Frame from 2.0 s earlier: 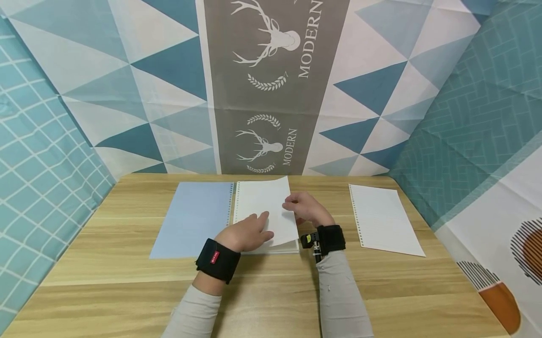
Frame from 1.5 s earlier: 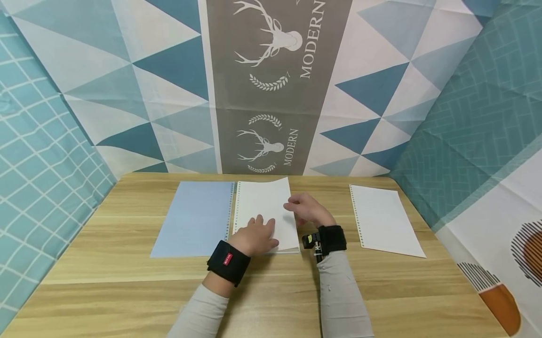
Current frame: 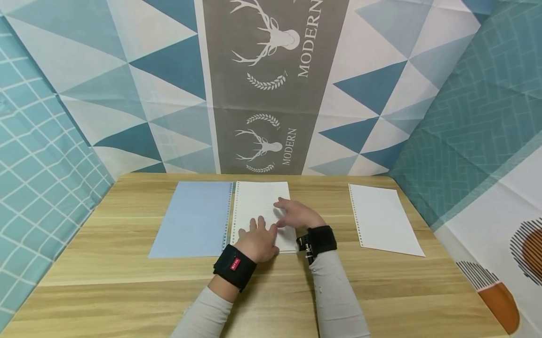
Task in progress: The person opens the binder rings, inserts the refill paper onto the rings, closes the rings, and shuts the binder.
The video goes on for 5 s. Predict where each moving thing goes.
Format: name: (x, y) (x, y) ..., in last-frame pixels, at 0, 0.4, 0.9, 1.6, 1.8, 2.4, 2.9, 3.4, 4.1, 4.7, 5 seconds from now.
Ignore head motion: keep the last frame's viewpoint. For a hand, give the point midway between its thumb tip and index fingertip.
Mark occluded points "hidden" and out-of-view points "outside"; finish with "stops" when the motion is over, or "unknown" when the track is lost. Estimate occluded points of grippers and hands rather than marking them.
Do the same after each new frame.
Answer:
left hand: (271, 240) (268, 239) (268, 240) (268, 239) (268, 240) (268, 240) (268, 228) (272, 212) (291, 219) (312, 236) (317, 245)
right hand: (270, 216) (270, 219) (270, 222) (269, 222) (269, 223) (268, 220) (269, 207) (279, 190) (297, 184) (336, 186) (348, 191)

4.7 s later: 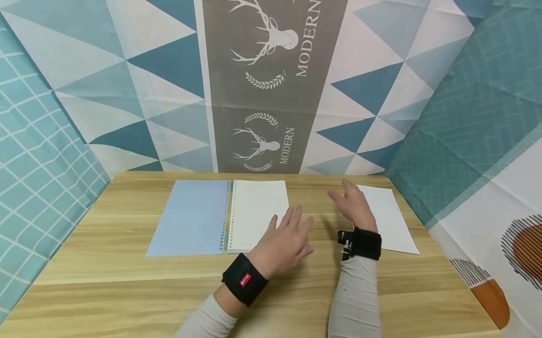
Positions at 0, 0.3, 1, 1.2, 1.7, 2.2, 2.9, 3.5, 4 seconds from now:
white punched refill sheet: (379, 218) (379, 218) (378, 217) (378, 218) (372, 218) (369, 221) (367, 220) (358, 211) (358, 209)
left hand: (309, 234) (314, 243) (325, 262) (330, 272) (334, 282) (333, 284) (330, 285) (328, 283) (327, 282)
right hand: (334, 185) (345, 190) (368, 200) (373, 209) (378, 223) (387, 228) (387, 227) (383, 219) (379, 221)

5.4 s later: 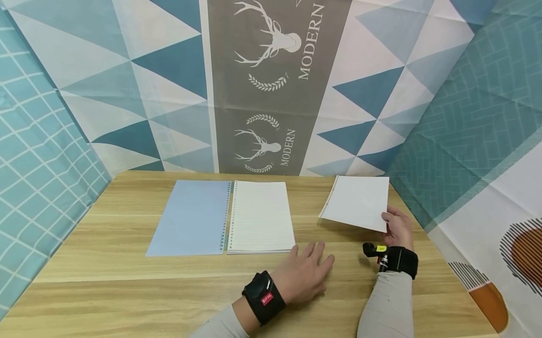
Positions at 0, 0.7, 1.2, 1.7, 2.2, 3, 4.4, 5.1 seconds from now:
white punched refill sheet: (357, 201) (360, 195) (360, 191) (357, 189) (351, 186) (342, 185) (327, 183) (316, 182)
left hand: (326, 276) (323, 264) (319, 254) (312, 244) (301, 231) (282, 212) unknown
right hand: (382, 210) (385, 205) (385, 202) (382, 198) (378, 194) (368, 193) (352, 189) (341, 186)

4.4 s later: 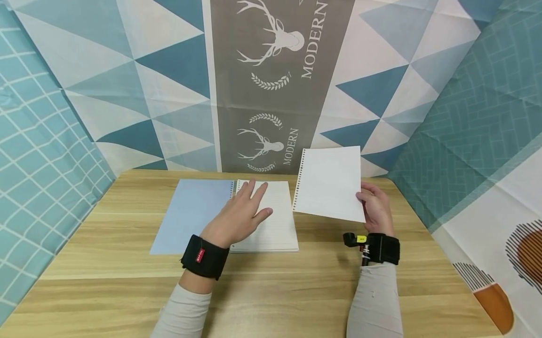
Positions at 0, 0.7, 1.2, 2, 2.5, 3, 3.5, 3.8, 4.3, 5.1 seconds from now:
white punched refill sheet: (329, 182) (319, 181) (311, 181) (304, 182) (296, 183) (289, 184) (283, 187) (277, 189) (272, 192) (266, 195)
right hand: (355, 188) (344, 186) (337, 184) (330, 185) (322, 184) (315, 184) (309, 184) (304, 185) (297, 187) (290, 189)

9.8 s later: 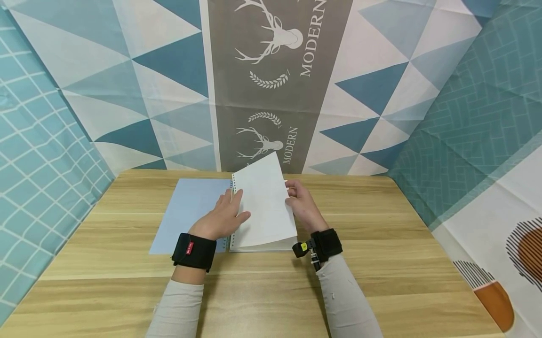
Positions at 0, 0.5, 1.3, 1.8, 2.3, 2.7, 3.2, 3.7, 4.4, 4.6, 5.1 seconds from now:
right hand: (280, 191) (281, 193) (282, 195) (283, 196) (284, 197) (285, 199) (282, 204) (272, 210) (241, 232) unknown

